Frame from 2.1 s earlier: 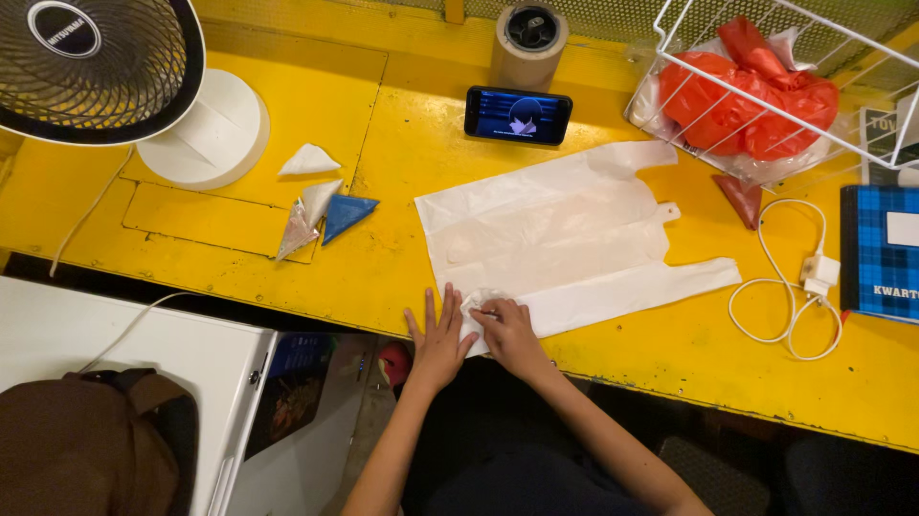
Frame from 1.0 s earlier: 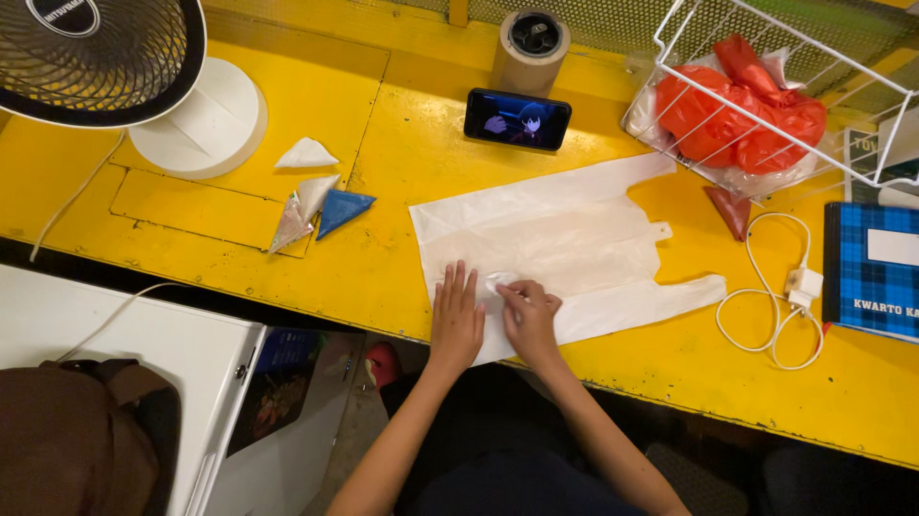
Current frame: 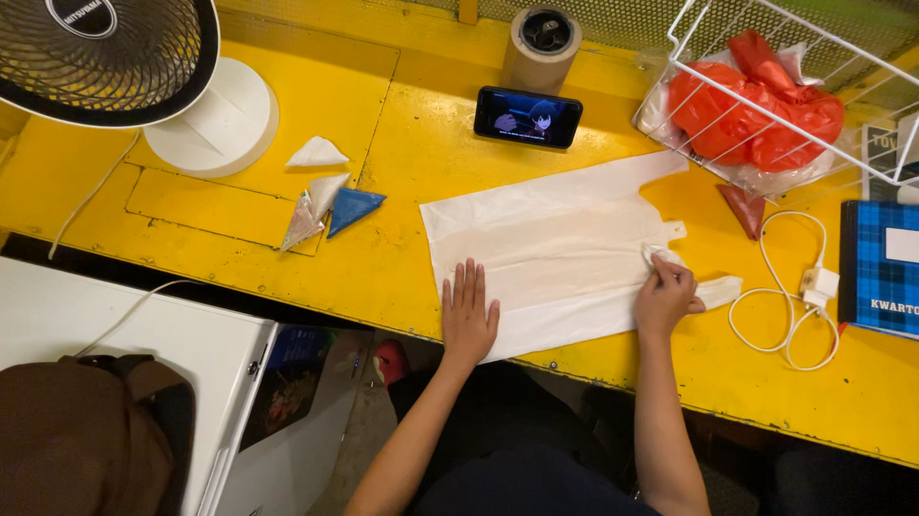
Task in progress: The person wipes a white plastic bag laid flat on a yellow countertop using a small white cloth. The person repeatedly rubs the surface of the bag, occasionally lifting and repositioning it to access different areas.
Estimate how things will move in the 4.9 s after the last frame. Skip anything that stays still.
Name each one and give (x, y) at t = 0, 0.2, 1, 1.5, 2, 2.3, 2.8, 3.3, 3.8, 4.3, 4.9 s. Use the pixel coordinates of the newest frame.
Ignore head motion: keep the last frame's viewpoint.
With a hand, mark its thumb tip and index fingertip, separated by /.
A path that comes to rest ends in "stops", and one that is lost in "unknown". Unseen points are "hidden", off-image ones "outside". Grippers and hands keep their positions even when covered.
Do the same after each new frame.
white plastic bag: (553, 258) (553, 258) (573, 307) (573, 305) (571, 316) (572, 304) stops
small white cloth: (659, 257) (682, 267) (594, 267) (709, 286) (519, 273) (561, 262) (681, 265) (517, 294) (653, 270) (703, 276) (524, 319)
left hand: (496, 302)/(478, 267) (497, 306)/(481, 268) (503, 306)/(492, 267) (505, 303)/(492, 265) (494, 289)/(478, 252) stops
right hand: (654, 274)/(651, 261) (679, 280)/(678, 265) (591, 293)/(587, 272) (698, 303)/(698, 288) (528, 299)/(516, 274) (557, 285)/(547, 262) (672, 283)/(670, 263) (529, 322)/(513, 298) (644, 292)/(641, 270) (690, 292)/(689, 272) (537, 344)/(520, 324)

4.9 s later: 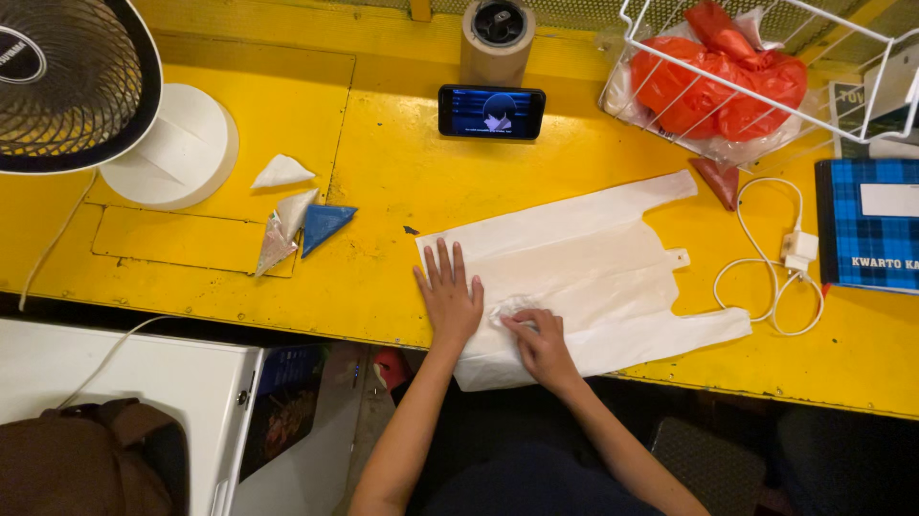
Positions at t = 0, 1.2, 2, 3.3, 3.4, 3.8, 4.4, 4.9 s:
white plastic bag: (554, 290) (554, 290) (554, 290) (507, 304) (488, 301) (481, 295) (495, 262) (547, 251)
small white cloth: (508, 311) (656, 256) (624, 267) (627, 277) (626, 277) (612, 280) (570, 295) (510, 306)
left hand: (476, 279)/(454, 244) (519, 323)/(502, 280) (516, 313)/(496, 272) (486, 353)/(460, 315) (486, 354)/(449, 318) (461, 329)/(446, 292) (508, 316)/(489, 279) (495, 311)/(487, 268)
right hand: (524, 334)/(504, 316) (648, 275)/(644, 257) (622, 291)/(613, 270) (635, 295)/(625, 279) (635, 295)/(625, 280) (623, 299)/(613, 284) (583, 315)/(572, 301) (521, 331)/(508, 308)

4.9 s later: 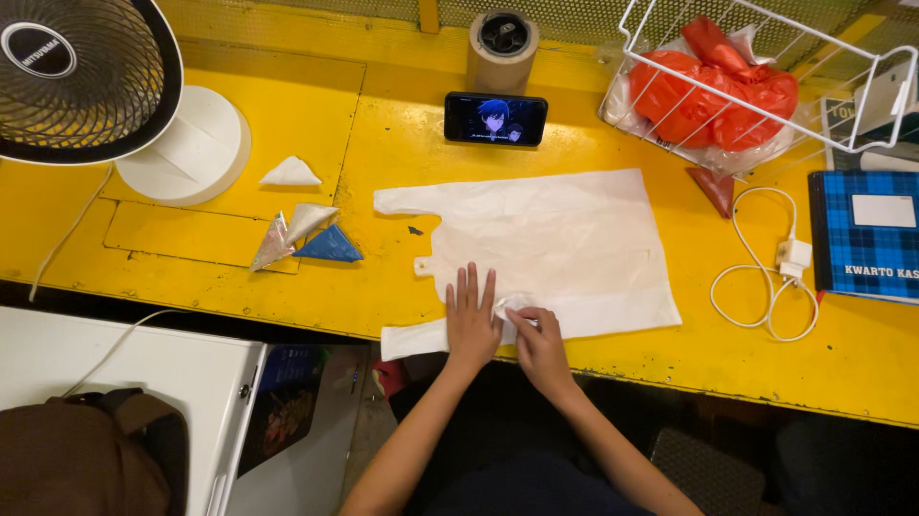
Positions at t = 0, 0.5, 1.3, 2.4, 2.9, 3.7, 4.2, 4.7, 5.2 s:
white plastic bag: (549, 255) (545, 253) (556, 273) (561, 305) (555, 300) stops
small white cloth: (511, 308) (638, 282) (524, 289) (514, 281) (658, 253) (515, 240) (651, 230) (506, 241) (626, 213)
left hand: (497, 314)/(489, 271) (504, 305)/(490, 269) (516, 307)/(502, 268) (500, 289)/(490, 252) (501, 287)/(490, 251) (495, 269)/(475, 234) stops
right hand: (521, 333)/(509, 311) (639, 306)/(632, 283) (523, 311)/(512, 292) (508, 299)/(499, 283) (645, 265)/(642, 255) (515, 266)/(505, 249) (642, 244)/(637, 232) (513, 264)/(499, 245) (615, 229)/(610, 216)

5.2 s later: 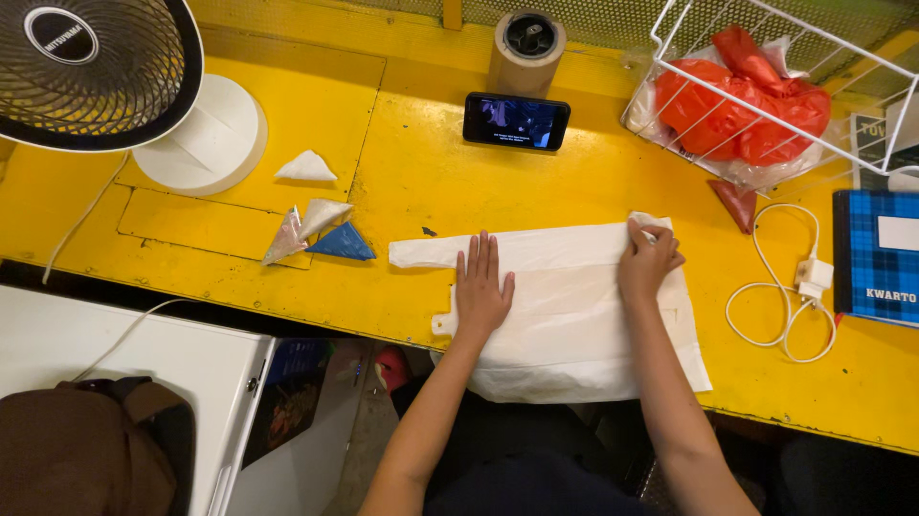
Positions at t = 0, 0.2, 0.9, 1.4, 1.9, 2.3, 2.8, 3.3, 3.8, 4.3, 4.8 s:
white plastic bag: (574, 312) (574, 312) (574, 312) (574, 312) (562, 279) (563, 272) (563, 272) (563, 272) (563, 272) (562, 263) (567, 258)
small white cloth: (645, 224) (669, 226) (583, 256) (672, 250) (541, 283) (631, 272) (585, 287) (601, 290) (699, 290) (710, 292) (674, 307)
left hand: (511, 274)/(490, 238) (511, 274)/(490, 238) (509, 271)/(486, 236) (526, 304)/(520, 264) (527, 309)/(511, 267) (525, 305)/(508, 265) (525, 295)/(507, 255) (523, 293)/(505, 255) (522, 314)/(527, 281) (519, 350)/(516, 343) (500, 331)/(505, 318)
right hand: (632, 239)/(629, 225) (658, 238)/(655, 224) (577, 277)/(570, 259) (658, 265)/(656, 248) (541, 308)/(532, 290) (624, 293)/(617, 275) (583, 316)/(576, 294) (595, 317)/(586, 297) (686, 304)/(683, 289) (705, 307)/(703, 292) (668, 321)/(671, 304)

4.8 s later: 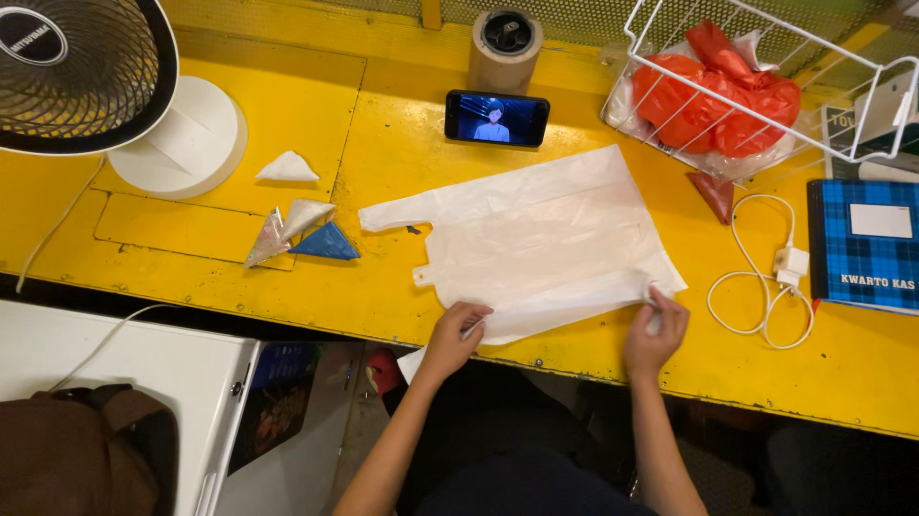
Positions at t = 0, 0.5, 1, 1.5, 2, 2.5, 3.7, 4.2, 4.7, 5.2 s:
white plastic bag: (543, 247) (545, 230) (546, 222) (544, 225) (544, 224) (541, 226) (559, 220) stops
small white cloth: (653, 294) (511, 315) (587, 285) (652, 259) hidden hidden hidden hidden hidden (630, 287)
left hand: (483, 324)/(488, 311) (486, 323)/(492, 298) (486, 335)/(484, 291) (484, 336)/(483, 291) (486, 334)/(482, 289) (484, 334)/(482, 290) (483, 330)/(494, 289) (462, 340)/(478, 304) (457, 345)/(472, 307) (466, 354)/(468, 318)
right hand: (648, 308)/(651, 291) (500, 329)/(498, 318) (538, 310)/(537, 304) (631, 265)/(634, 258) (552, 304)/(552, 299) (533, 314)/(534, 312) (531, 323)/(530, 315) (569, 296)/(568, 287) (666, 232)/(671, 225) (625, 276)/(626, 267)

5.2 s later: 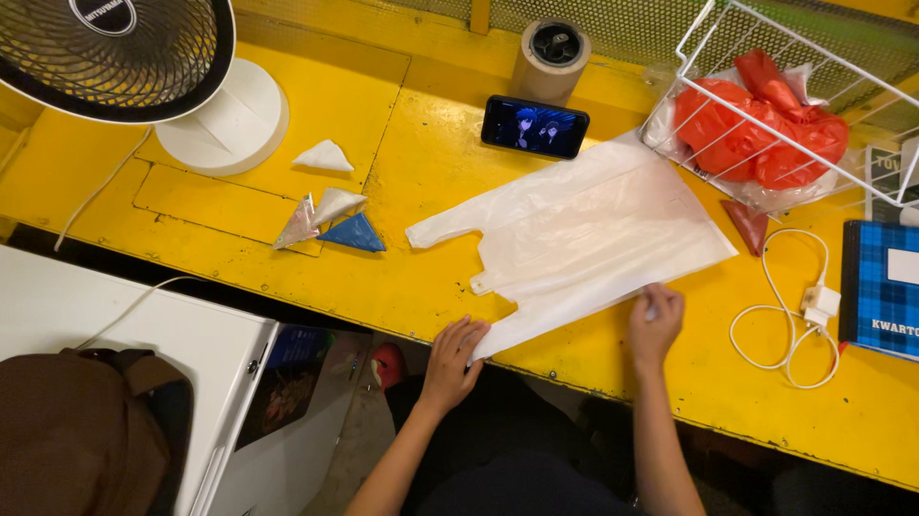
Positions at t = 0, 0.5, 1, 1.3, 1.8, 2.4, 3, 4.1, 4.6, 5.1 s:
white plastic bag: (595, 234) (584, 233) (580, 231) (578, 232) (592, 236) (591, 238) (575, 234) (558, 246) (548, 249) (537, 241)
small white cloth: (650, 308) (507, 361) (499, 356) hidden hidden hidden hidden hidden hidden hidden
left hand: (479, 360)/(485, 324) (470, 355)/(477, 320) (452, 350)/(443, 333) (457, 349)/(456, 325) (459, 350)/(455, 327) (457, 344)/(446, 340) (544, 342)/(542, 306) (482, 343)/(453, 309) (527, 352)/(514, 322) (505, 339)/(483, 315)
right hand: (646, 297)/(648, 288) (492, 353)/(488, 342) (484, 349)/(481, 341) (480, 360)/(473, 349) (585, 316)/(585, 310) (659, 290)/(661, 285) (571, 317)/(566, 302) (652, 314)/(649, 308) (535, 338)/(527, 325) (620, 294)/(622, 286)

